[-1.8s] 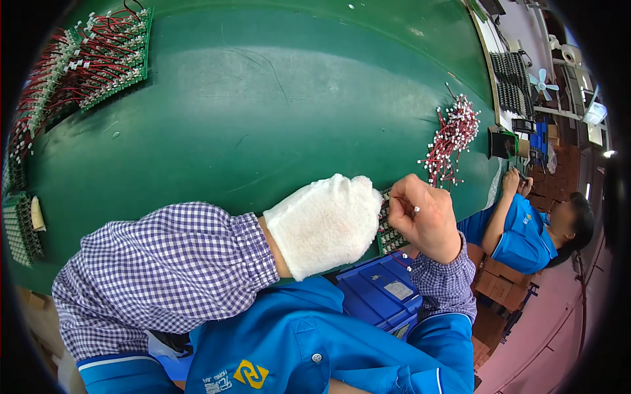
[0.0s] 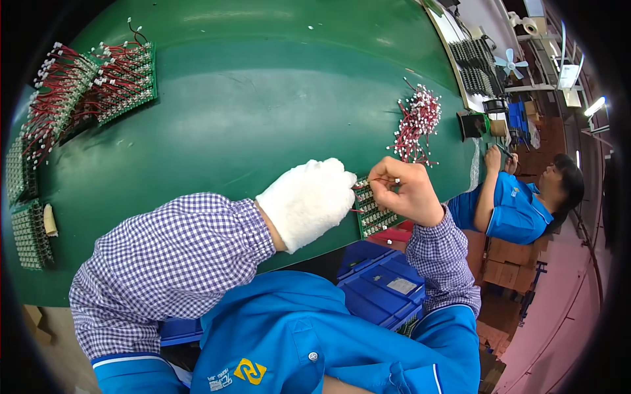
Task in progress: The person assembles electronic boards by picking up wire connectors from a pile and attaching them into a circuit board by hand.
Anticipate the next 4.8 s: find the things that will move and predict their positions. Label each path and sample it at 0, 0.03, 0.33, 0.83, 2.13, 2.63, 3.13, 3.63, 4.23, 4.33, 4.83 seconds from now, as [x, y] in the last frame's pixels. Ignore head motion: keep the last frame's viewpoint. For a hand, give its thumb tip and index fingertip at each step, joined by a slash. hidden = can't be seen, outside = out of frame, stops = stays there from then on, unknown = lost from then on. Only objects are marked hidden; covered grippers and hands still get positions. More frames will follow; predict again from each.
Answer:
green circuit board with white sockets: [377, 205] [377, 204] [376, 207] [377, 212] [385, 216] [378, 214] [379, 211] [381, 210] [372, 207] stops
red wire with white connectors: [379, 179] [379, 178] [381, 188] [379, 199] [386, 193] [395, 203] [417, 165] [416, 187] [395, 199] [387, 199] [379, 196]
left hand: [334, 202]/[337, 193] [335, 202]/[338, 193] [346, 207]/[349, 196] [341, 201]/[337, 199] [362, 192]/[378, 183] [366, 181]/[365, 175] [381, 155]/[382, 152] [364, 180]/[364, 175] [332, 214]/[336, 206] stops
right hand: [376, 194]/[378, 186] [376, 194]/[379, 186] [374, 195]/[377, 191] [372, 201]/[376, 199] [364, 195]/[363, 182] [388, 218]/[392, 215] [391, 165]/[393, 149] [379, 185]/[380, 178] [373, 203]/[377, 199] [366, 204]/[370, 201] [368, 200]/[372, 197]

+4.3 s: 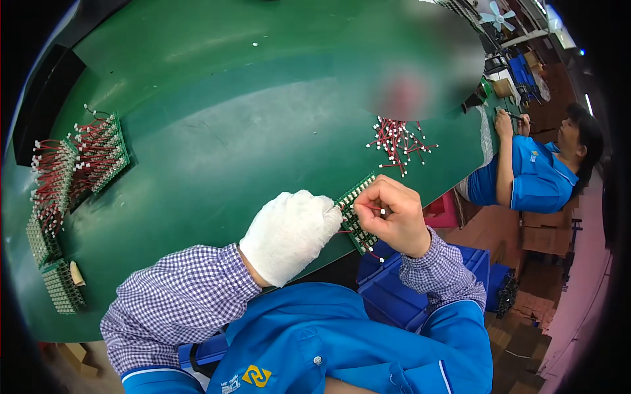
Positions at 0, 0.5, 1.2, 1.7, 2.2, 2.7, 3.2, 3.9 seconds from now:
red wire with white connectors: [369, 207] [360, 205] [348, 200] [343, 208] [348, 208] stops
red wire with white connectors: hidden hidden hidden hidden [398, 170] [412, 179] [407, 166] [412, 182]
right hand: [360, 210]/[361, 206] [362, 204]/[363, 201] [362, 204]/[358, 199] [347, 203]/[350, 199] [401, 184]/[404, 177] [407, 183]/[410, 177] [401, 176]/[401, 163] [399, 188]/[399, 179]

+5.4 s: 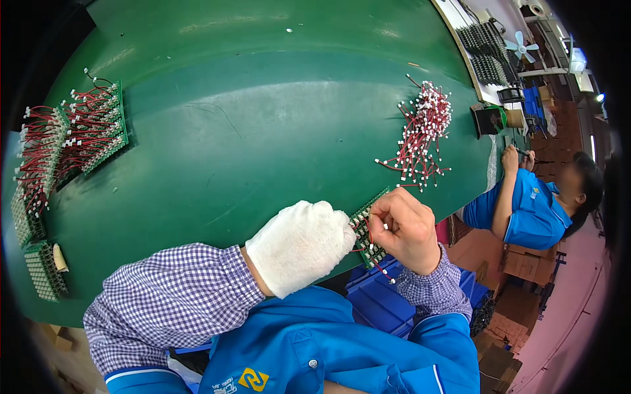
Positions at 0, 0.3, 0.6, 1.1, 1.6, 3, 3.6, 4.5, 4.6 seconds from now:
red wire with white connectors: hidden hidden hidden hidden [421, 186] [421, 207] [435, 208] [396, 215] [396, 216]
right hand: [377, 219]/[377, 216] [375, 220]/[376, 217] [374, 223]/[373, 217] [375, 219]/[370, 211] [419, 195]/[420, 187] [407, 205]/[412, 198] [417, 214]/[419, 205] [380, 219]/[381, 216] [380, 220]/[381, 217]

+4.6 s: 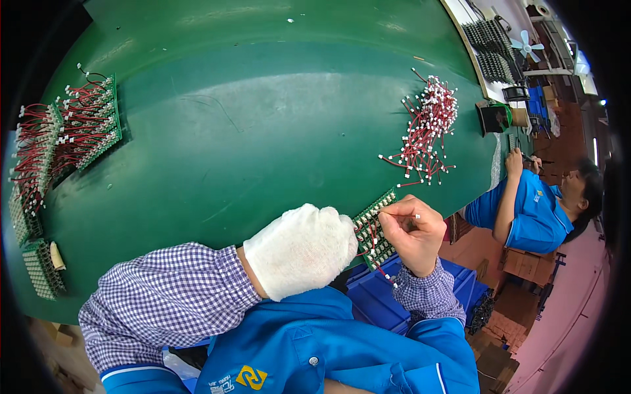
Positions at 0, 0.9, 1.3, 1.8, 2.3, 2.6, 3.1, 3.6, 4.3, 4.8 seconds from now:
red wire with white connectors: [398, 215] [389, 209] [376, 215] [366, 229] [366, 229] [366, 229] [366, 229] hidden hidden hidden
red wire with white connectors: hidden hidden [392, 163] [396, 160] [428, 189] [419, 193] [425, 205] [399, 216] [400, 212] [403, 213]
left hand: [337, 243]/[331, 238] [335, 244]/[330, 239] [331, 241]/[324, 237] [332, 241]/[326, 236] [325, 241]/[323, 240] [323, 240]/[323, 241] [335, 244]/[328, 239] [340, 247]/[332, 242] stops
right hand: [382, 218]/[383, 215] [383, 218]/[383, 216] [387, 212]/[384, 207] [411, 174]/[408, 163] [414, 200]/[415, 190] [409, 202]/[412, 196] [412, 212]/[414, 205] [392, 216]/[391, 210] [392, 219]/[389, 210] [395, 221]/[393, 209]

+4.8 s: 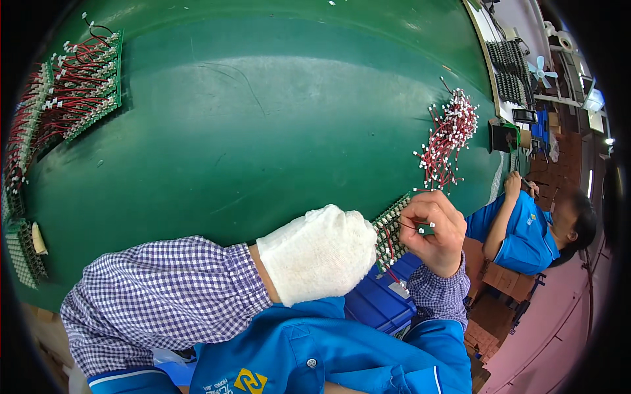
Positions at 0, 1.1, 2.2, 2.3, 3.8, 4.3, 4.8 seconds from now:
green circuit board with white sockets: [393, 232] hidden [379, 243] [380, 243] [383, 241] stops
red wire with white connectors: [415, 221] [409, 224] [370, 226] [370, 226] hidden hidden hidden
red wire with white connectors: hidden hidden hidden hidden [416, 211] [440, 225] [428, 206]
right hand: [403, 226]/[405, 215] [405, 225]/[403, 217] [373, 225]/[379, 217] [371, 224]/[377, 216] [409, 215]/[414, 207] [421, 215]/[425, 207] [411, 218]/[412, 207]

